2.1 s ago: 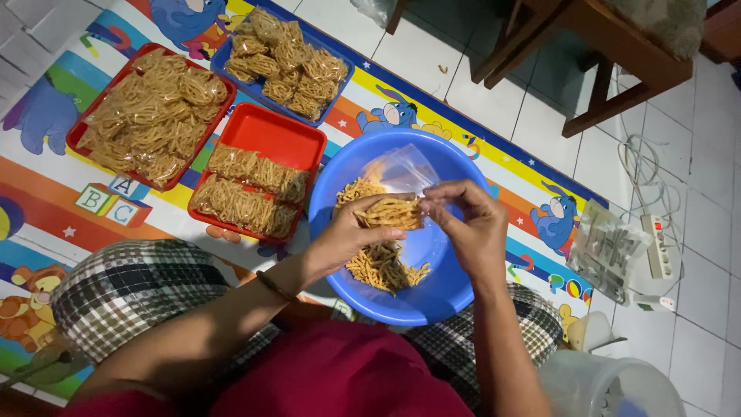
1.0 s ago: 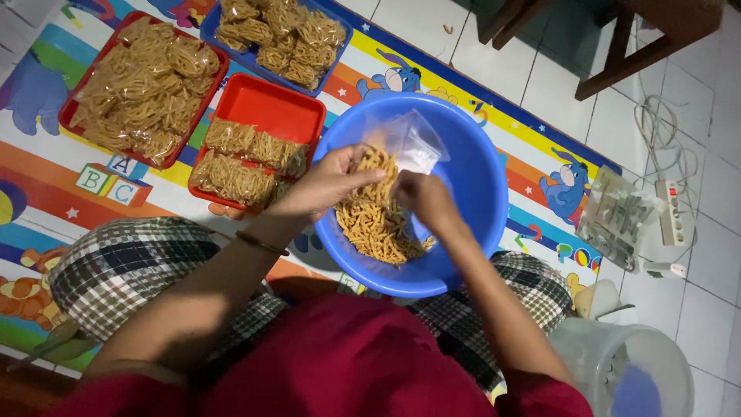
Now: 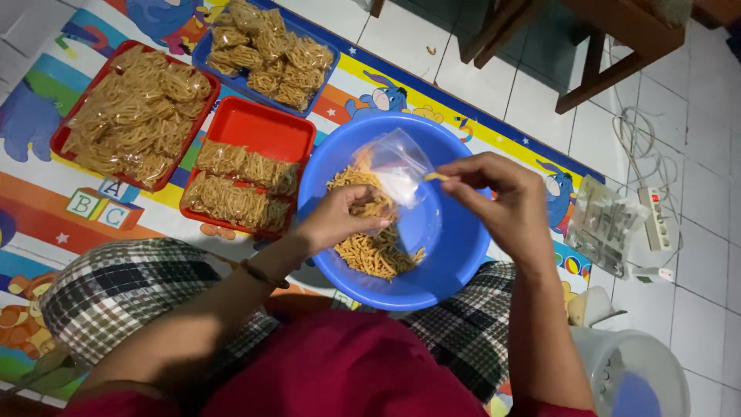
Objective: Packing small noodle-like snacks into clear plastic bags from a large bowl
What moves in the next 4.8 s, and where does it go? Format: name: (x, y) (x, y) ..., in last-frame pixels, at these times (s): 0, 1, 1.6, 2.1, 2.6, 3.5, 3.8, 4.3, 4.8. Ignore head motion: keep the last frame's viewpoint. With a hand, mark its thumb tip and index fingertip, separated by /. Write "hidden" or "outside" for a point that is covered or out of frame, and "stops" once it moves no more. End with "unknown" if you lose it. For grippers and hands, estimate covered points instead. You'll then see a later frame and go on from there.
clear plastic bag of noodle snacks: (374, 206) (380, 212) (378, 201) (389, 204) (393, 206) (386, 216) (388, 215) (392, 217) (385, 212)
curved yellow snack stick: (435, 176) (462, 186) (475, 186) (453, 173) (444, 179) (423, 200) (452, 187) hidden hidden
left hand: (382, 223)/(381, 202) (377, 204)/(390, 181) (385, 215)/(384, 184) (389, 227)/(402, 192) (391, 226)/(404, 190) (393, 241)/(402, 205) (389, 246)/(403, 209) (390, 242)/(403, 211) (386, 232)/(396, 200)
right hand: (440, 186)/(445, 168) (468, 185)/(475, 168) (483, 195)/(490, 186) (460, 165)/(474, 156) (442, 161)/(455, 158) (426, 193)/(429, 190) (458, 174)/(460, 164) (423, 208)/(426, 210) (419, 208)/(414, 214)

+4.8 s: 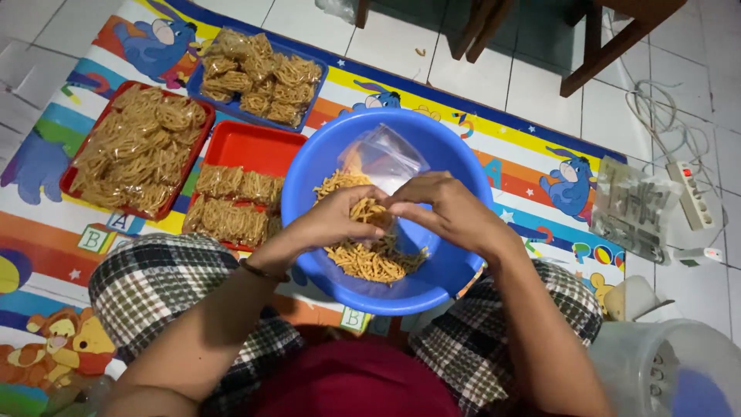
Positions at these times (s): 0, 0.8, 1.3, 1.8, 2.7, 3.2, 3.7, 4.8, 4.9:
clear plastic bag of noodle snacks: (372, 214) (348, 201) (337, 198) (363, 227) (377, 230) (374, 232) (376, 227) (349, 212) (346, 211)
long yellow snack stick: hidden hidden hidden (411, 154) (399, 214) (401, 209) (394, 224) hidden hidden
left hand: (379, 235)/(385, 202) (341, 178)/(353, 166) (280, 158)/(344, 165) (352, 209)/(375, 186) (387, 243)/(385, 214) (388, 244)/(392, 214) (386, 248)/(387, 212) (351, 195)/(352, 185) (350, 193)/(350, 187)
right hand: (399, 204)/(398, 211) (377, 225)/(385, 214) (403, 186)/(402, 170) (434, 152)/(428, 139) (406, 195)/(399, 189) (406, 194)/(403, 183) (400, 204)/(396, 201) (403, 194)/(401, 190) (398, 219)/(396, 215)

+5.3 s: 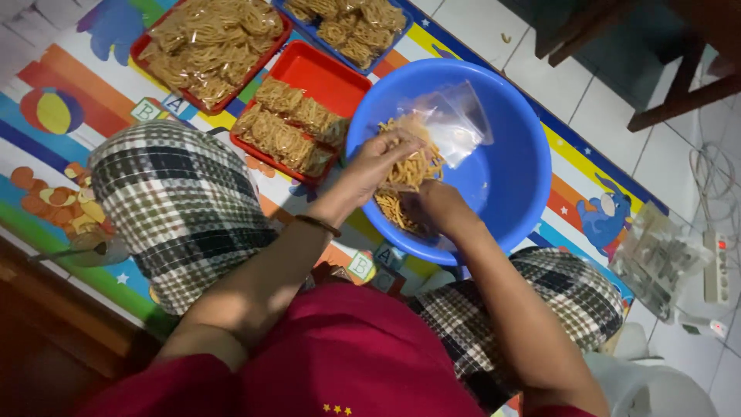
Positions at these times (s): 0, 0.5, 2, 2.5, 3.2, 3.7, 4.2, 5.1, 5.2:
clear plastic bag of noodle snacks: (406, 164) (412, 164) (423, 193) (392, 137) (411, 160) (417, 183) stops
yellow snack stick: hidden hidden hidden hidden hidden (478, 142) (457, 163) hidden hidden
left hand: (415, 147)/(416, 146) (428, 171)/(428, 146) (429, 147)/(450, 173) (407, 139)/(402, 112) (425, 167)/(425, 139) (434, 144)/(452, 170) (427, 147)/(440, 173) (422, 191)/(424, 169) (424, 187)/(426, 170)
right hand: (414, 199)/(421, 207) (425, 209)/(434, 206) (508, 135)/(514, 114) (446, 194)/(442, 186) (429, 182)/(431, 179) (502, 139)/(508, 131) (472, 152)/(476, 138) (454, 164)/(450, 177) (453, 168)/(449, 181)

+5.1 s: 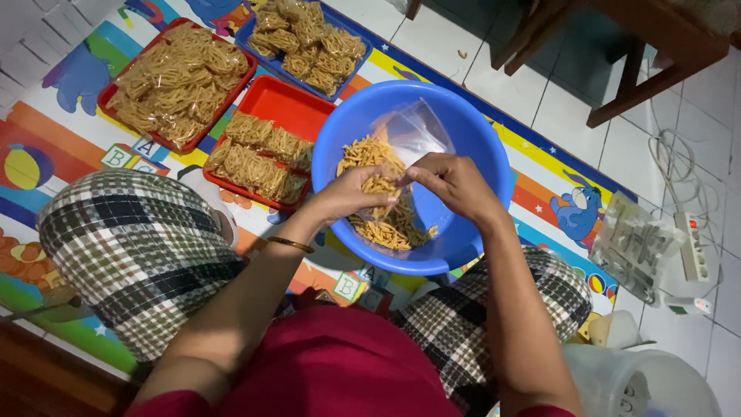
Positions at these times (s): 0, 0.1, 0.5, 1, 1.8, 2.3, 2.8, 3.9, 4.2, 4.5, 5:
clear plastic bag of noodle snacks: (379, 189) (378, 192) (374, 187) (365, 177) (363, 170) (362, 170) (363, 173) (373, 179) (381, 191) stops
short yellow snack stick: hidden hidden hidden hidden hidden hidden hidden hidden (430, 140) (410, 156) (406, 178)
left hand: (387, 201)/(387, 180) (389, 197)/(389, 181) (384, 182)/(385, 170) (372, 156)/(371, 152) (369, 151)/(374, 148) (363, 146)/(367, 144) (365, 149)/(366, 150) (374, 178)/(380, 151) (380, 211)/(400, 173) (376, 211)/(396, 177) (376, 213)/(391, 180)
right hand: (408, 172)/(408, 185) (407, 176)/(408, 189) (420, 162)/(420, 165) (426, 203)/(424, 197) (522, 154)/(526, 151) (440, 183)/(434, 171) (398, 192)/(395, 187) (424, 169)/(417, 146) (439, 135)/(437, 122) (425, 156)/(420, 150) (422, 179)/(419, 172)

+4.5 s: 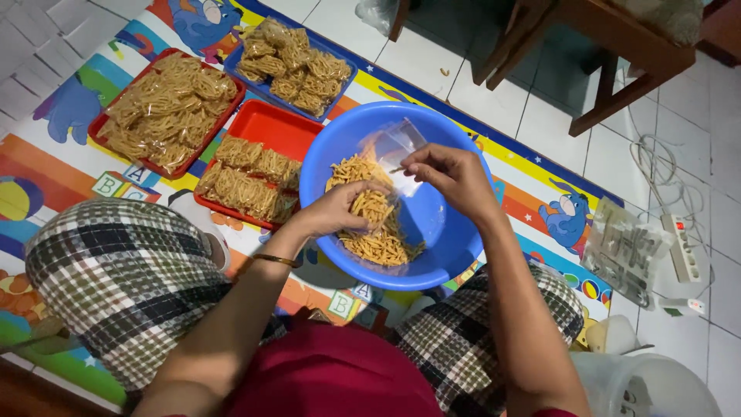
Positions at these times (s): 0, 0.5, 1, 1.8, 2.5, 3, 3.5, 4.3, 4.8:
short yellow snack stick: (397, 170) (394, 191) hidden hidden hidden hidden hidden hidden hidden
left hand: (368, 224)/(386, 191) (368, 226)/(381, 193) (368, 229)/(383, 195) (375, 219)/(385, 193) (375, 216)/(383, 192) (373, 216)/(380, 189) (375, 217)/(382, 189) (372, 203)/(373, 174) (373, 208)/(378, 178)
right hand: (411, 169)/(406, 164) (410, 191)/(407, 185) (401, 198)/(407, 193) (393, 188)/(402, 174) (403, 175)/(407, 195) (400, 179)/(405, 196) (398, 204)/(404, 198) (398, 212)/(401, 208) (404, 195)/(403, 187)

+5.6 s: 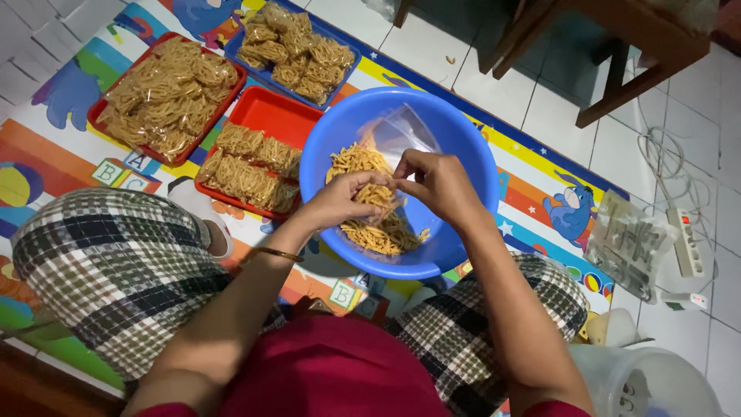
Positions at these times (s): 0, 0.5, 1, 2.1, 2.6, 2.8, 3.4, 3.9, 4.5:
clear plastic bag of noodle snacks: (376, 200) (367, 190) (366, 188) (371, 195) (372, 197) (373, 196) (368, 303) (368, 323) (376, 308)
thin yellow snack stick: hidden hidden hidden (389, 161) (390, 166) (382, 177) hidden hidden hidden
left hand: (382, 217)/(387, 182) (373, 202)/(373, 171) (371, 201)/(376, 171) (377, 209)/(386, 176) (379, 213)/(387, 174) (378, 216)/(383, 178) (378, 314)/(384, 284) (383, 306)/(397, 296) (393, 289)/(405, 286)
right hand: (393, 188)/(398, 181) (409, 195)/(409, 192) (405, 199)/(408, 195) (401, 172)/(405, 164) (403, 175)/(403, 169) (396, 185)/(394, 180) (391, 280)/(396, 284) (395, 310)/(383, 302) (406, 289)/(392, 245)

